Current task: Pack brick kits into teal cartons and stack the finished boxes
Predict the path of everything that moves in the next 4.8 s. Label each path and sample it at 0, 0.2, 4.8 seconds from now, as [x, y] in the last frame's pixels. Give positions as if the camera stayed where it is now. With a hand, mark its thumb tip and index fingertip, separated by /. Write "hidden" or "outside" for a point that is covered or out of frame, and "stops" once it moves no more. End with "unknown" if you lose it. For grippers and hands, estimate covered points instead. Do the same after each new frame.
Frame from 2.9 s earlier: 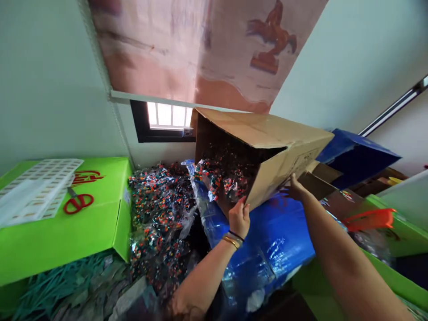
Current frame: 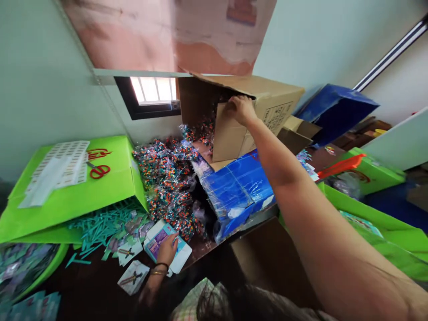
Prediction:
brown cardboard box of bagged bricks: [237, 116] [238, 116] [220, 114]
right hand: [224, 109]/[227, 103] [231, 114]/[233, 115] [222, 174]/[228, 178]

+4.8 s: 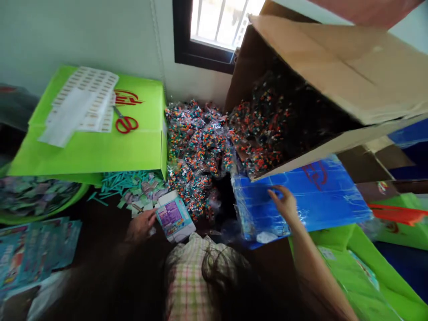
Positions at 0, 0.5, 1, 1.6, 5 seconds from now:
brown cardboard box of bagged bricks: [321, 96] [326, 104] [334, 109] [338, 91] [279, 154]
left hand: [153, 212]/[158, 210] [141, 257]/[148, 250] [163, 233]/[169, 229] [275, 183]/[270, 165] [139, 244]/[146, 242]
right hand: [272, 183]/[272, 188] [258, 161]/[257, 164] [384, 123]/[418, 99] [360, 124]/[390, 97] unknown

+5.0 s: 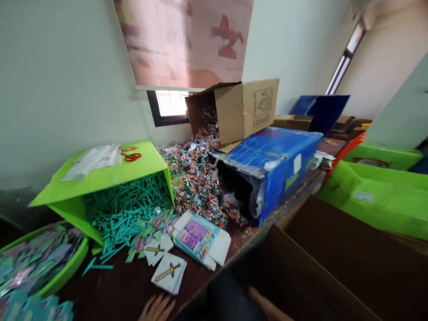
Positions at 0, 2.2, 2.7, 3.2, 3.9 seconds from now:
translucent plastic box liner: [249, 185] [270, 179] [269, 171] stops
left hand: [165, 320]/[176, 305] [165, 318]/[167, 297] [166, 320]/[167, 299] [165, 319]/[168, 299] outside/[171, 300]

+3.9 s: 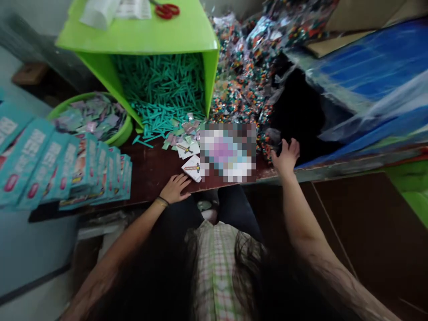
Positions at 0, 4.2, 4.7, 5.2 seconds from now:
black sword-shaped piece: hidden [190, 190] [203, 203] [227, 203]
left hand: [189, 192]/[192, 181] [194, 187]/[195, 184] [207, 195]/[206, 195] [235, 203]/[230, 199]
right hand: [271, 151]/[280, 141] [322, 207]/[320, 203] [299, 202]/[297, 202] [274, 198]/[269, 193]

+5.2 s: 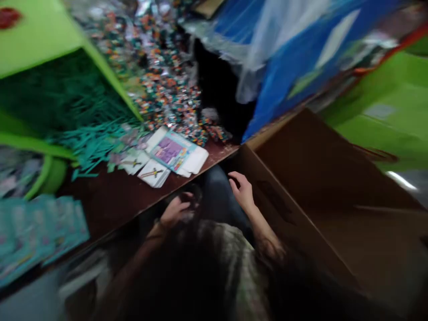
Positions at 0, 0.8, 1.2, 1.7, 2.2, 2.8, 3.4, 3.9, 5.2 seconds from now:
stack of flat teal and purple cartons: [175, 152] [174, 158] [173, 154] [173, 154] [174, 153] [177, 156] [180, 156] [172, 160] [181, 157]
thick stack of sword picture cards: [154, 173] [154, 173] [154, 173] [154, 173] [154, 173] [155, 168] [152, 177] [151, 186] [126, 197]
black sword-shaped piece: [188, 202] [133, 193] [107, 189] [96, 185] stops
left hand: [193, 200]/[190, 197] [135, 200]/[142, 197] [105, 193]/[99, 192] [132, 210]/[133, 205] [152, 199]/[145, 191] [161, 175]/[147, 162] [164, 186]/[143, 175] [156, 197]/[144, 178] [134, 209]/[119, 192]
right hand: [229, 179]/[226, 175] [156, 147]/[158, 139] [132, 176]/[133, 170] [134, 163]/[137, 163] [164, 156]/[172, 142] [186, 149]/[186, 142] [158, 170]/[158, 164] [184, 164]/[192, 157] [184, 187]/[176, 181]

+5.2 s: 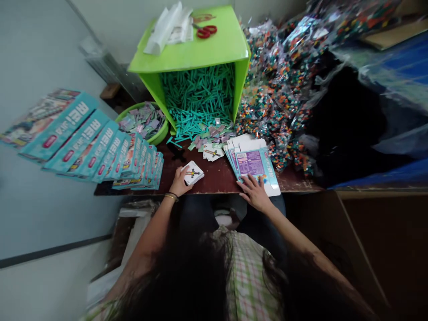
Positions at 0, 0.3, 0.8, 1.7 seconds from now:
thick stack of sword picture cards: [192, 173] [194, 152] [198, 143] [190, 144]
left hand: [191, 185]/[189, 166] [196, 160]/[192, 146] [185, 150]/[186, 138] [194, 178]/[199, 171]
right hand: [241, 192]/[235, 182] [241, 191]/[237, 181] [240, 190]/[237, 179] [184, 151]/[182, 138]

